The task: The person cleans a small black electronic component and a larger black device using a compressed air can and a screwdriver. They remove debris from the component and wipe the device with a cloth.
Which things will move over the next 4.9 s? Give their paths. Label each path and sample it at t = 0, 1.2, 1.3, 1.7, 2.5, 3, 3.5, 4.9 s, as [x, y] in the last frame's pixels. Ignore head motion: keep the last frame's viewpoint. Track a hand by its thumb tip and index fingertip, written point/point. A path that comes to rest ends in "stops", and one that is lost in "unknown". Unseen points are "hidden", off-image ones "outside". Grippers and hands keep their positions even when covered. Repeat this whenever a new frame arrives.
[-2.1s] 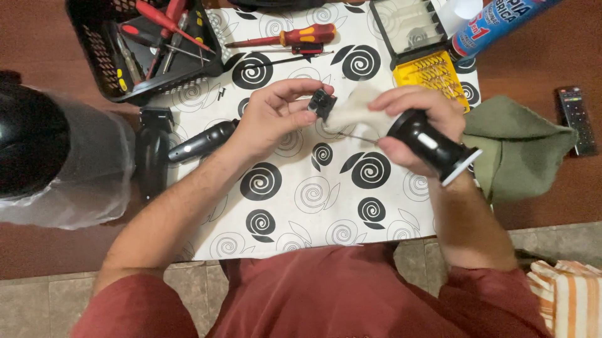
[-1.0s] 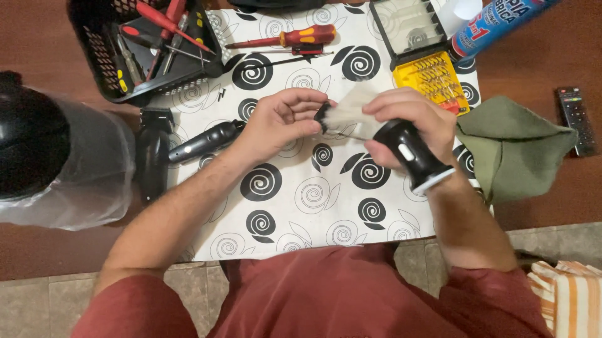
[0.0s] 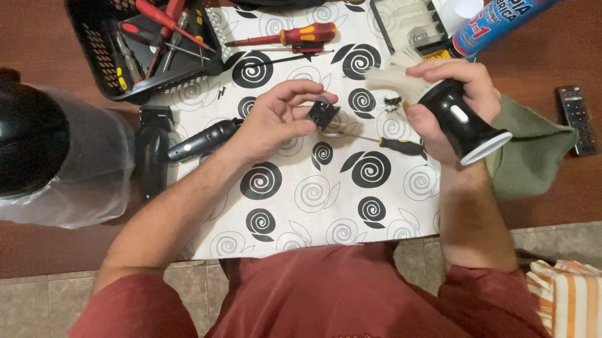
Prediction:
black duster brush with white bristles: [440, 103] [410, 21] [396, 11] outside [355, 1] stops
black and yellow screwdriver: [382, 142] [382, 142] [382, 142] [382, 142] [382, 142] [379, 137] [375, 131] [310, 76]
thin black paintbrush: [286, 59] [286, 59] [286, 59] [286, 59] [286, 59] [286, 59] [286, 59] [266, 54]
left hand: [315, 126]/[321, 89] [326, 129]/[331, 99] [326, 131]/[332, 99] [326, 132]/[332, 101] [326, 129]/[327, 92] [328, 128]/[326, 95] [320, 123]/[317, 92] [317, 134]/[311, 101]
right hand: [411, 106]/[431, 76] [385, 53]/[409, 8] [382, 43]/[419, 1] outside [342, 100]/[348, 68] [332, 126]/[332, 97] [376, 136]/[375, 118] [292, 52]/[286, 56]

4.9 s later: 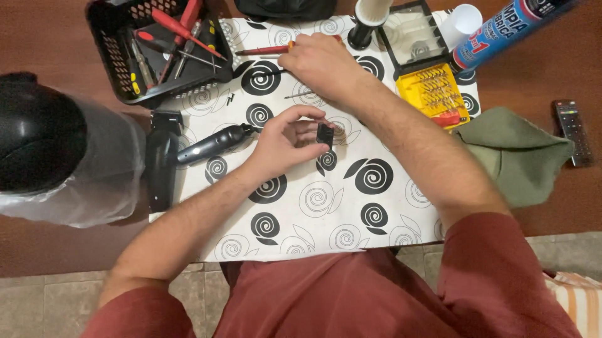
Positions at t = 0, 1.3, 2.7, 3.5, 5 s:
small black trimmer blade head: [325, 135] [336, 140] stops
thin black paintbrush: [280, 71] [419, 132] [422, 144] [413, 154] [438, 139]
left hand: [327, 149]/[322, 117] [335, 154]/[335, 126] [333, 153]/[333, 123] [335, 153]/[332, 121] [328, 152]/[327, 121]
right hand: [303, 68]/[297, 72] [378, 130]/[372, 137] [379, 140]/[371, 147] [369, 146]/[363, 155] [396, 138]/[393, 138]

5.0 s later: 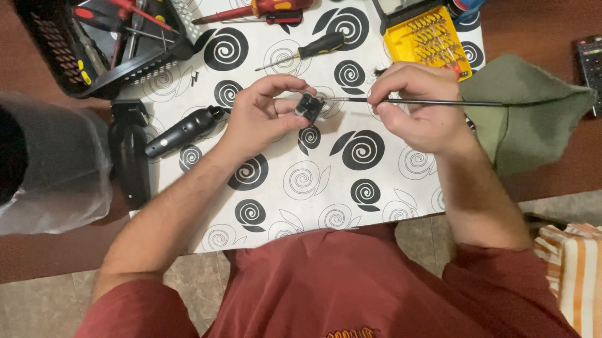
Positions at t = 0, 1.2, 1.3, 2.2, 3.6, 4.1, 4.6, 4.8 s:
thin black paintbrush: [414, 101] [408, 101] [402, 102] [400, 99] [399, 115] [388, 126] [381, 133] [378, 134]
left hand: [307, 123]/[301, 87] [310, 130]/[309, 91] [310, 129]/[309, 91] [312, 132]/[311, 93] [305, 114]/[319, 102] [304, 110]/[318, 96] [309, 112]/[317, 95] [309, 112]/[317, 96]
right hand: [378, 100]/[374, 101] [368, 103]/[360, 109] [364, 102]/[355, 108] [364, 96]/[355, 103] [361, 111]/[354, 121] [356, 114]/[349, 124] [349, 117]/[342, 126] [347, 119]/[338, 129]

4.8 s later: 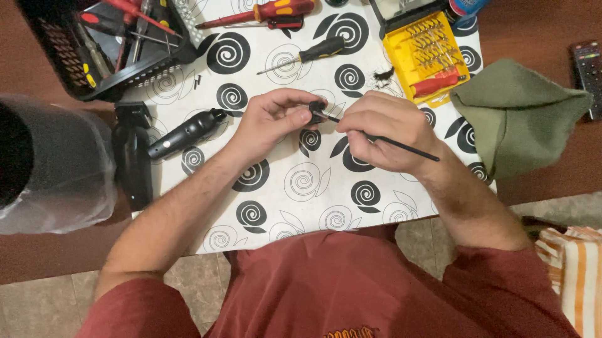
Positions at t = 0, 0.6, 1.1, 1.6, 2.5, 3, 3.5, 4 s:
small black trimmer blade head: [317, 112] [309, 109] [308, 108] [309, 108] [304, 103] [323, 104] [314, 104] [316, 109]
thin black paintbrush: [378, 136] [413, 111] [392, 133] [378, 140] [387, 126] [377, 116] [401, 100] [395, 105]
left hand: [311, 115]/[318, 99] [297, 107]/[313, 94] [297, 106]/[313, 93] [301, 106]/[315, 93] [295, 99]/[308, 86] [305, 105]/[310, 84] [316, 120]/[307, 87] [314, 121]/[304, 84]
right hand: [348, 122]/[339, 131] [372, 102]/[362, 108] [357, 114]/[348, 124] [346, 121]/[337, 129] [358, 111]/[347, 122] [352, 105]/[341, 114] [369, 94]/[359, 99] [363, 96]/[355, 104]

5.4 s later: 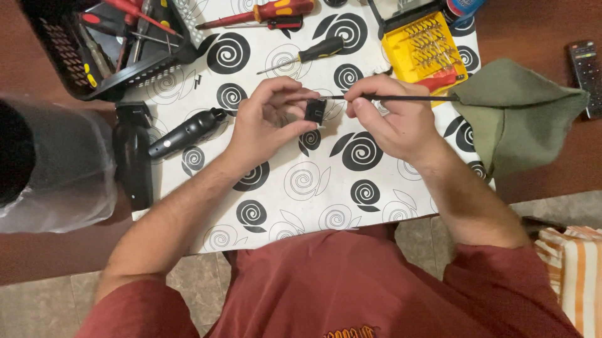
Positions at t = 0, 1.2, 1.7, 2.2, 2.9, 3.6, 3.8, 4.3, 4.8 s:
small black trimmer blade head: [315, 111] [325, 122] [323, 122] [303, 114] [175, 82] [175, 90] [174, 91] [170, 95] [164, 101]
thin black paintbrush: [390, 98] [364, 103] [360, 106] [386, 81] [362, 83] [359, 89] [365, 86] [370, 86] [396, 103]
slim black hair trimmer body: [187, 133] [187, 133] [187, 133] [187, 133] [187, 133] [187, 133] [182, 119] [219, 92] [273, 98]
left hand: [318, 125]/[301, 86] [323, 137]/[321, 104] [324, 140]/[324, 108] [306, 130]/[306, 96] [190, 98]/[178, 62] [174, 103]/[165, 78] [204, 126]/[180, 83] [251, 103]/[239, 67] [291, 106]/[287, 77]
right hand: [355, 95]/[346, 98] [333, 110]/[329, 106] [324, 120]/[332, 114] [366, 67]/[352, 82] [341, 80]/[339, 86] [336, 89]/[339, 94] [359, 81]/[340, 75] [352, 82]/[343, 79] [388, 119]/[422, 125]

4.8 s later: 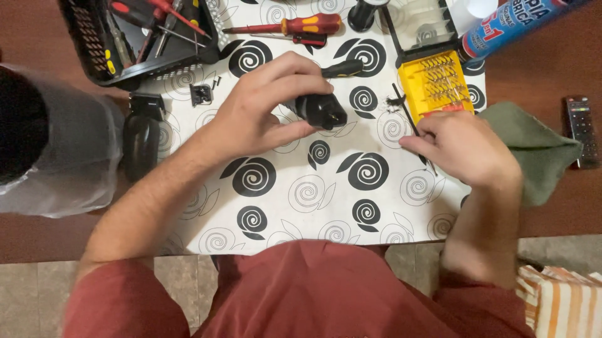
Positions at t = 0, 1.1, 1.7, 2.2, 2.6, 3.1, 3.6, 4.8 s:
thin black paintbrush: [413, 127] [401, 144] stops
slim black hair trimmer body: [312, 108] [341, 130] [344, 122] [348, 144] [347, 150] [355, 178] stops
left hand: [326, 117]/[328, 90] [362, 159]/[343, 110] [353, 139]/[349, 98] [358, 171]/[356, 119] [362, 179]/[359, 128] [368, 220]/[372, 163] stops
right hand: [402, 141]/[434, 151] [354, 155]/[350, 113] [355, 144]/[341, 119] [354, 161]/[335, 132] [349, 168]/[337, 135] [365, 193]/[328, 176] stops

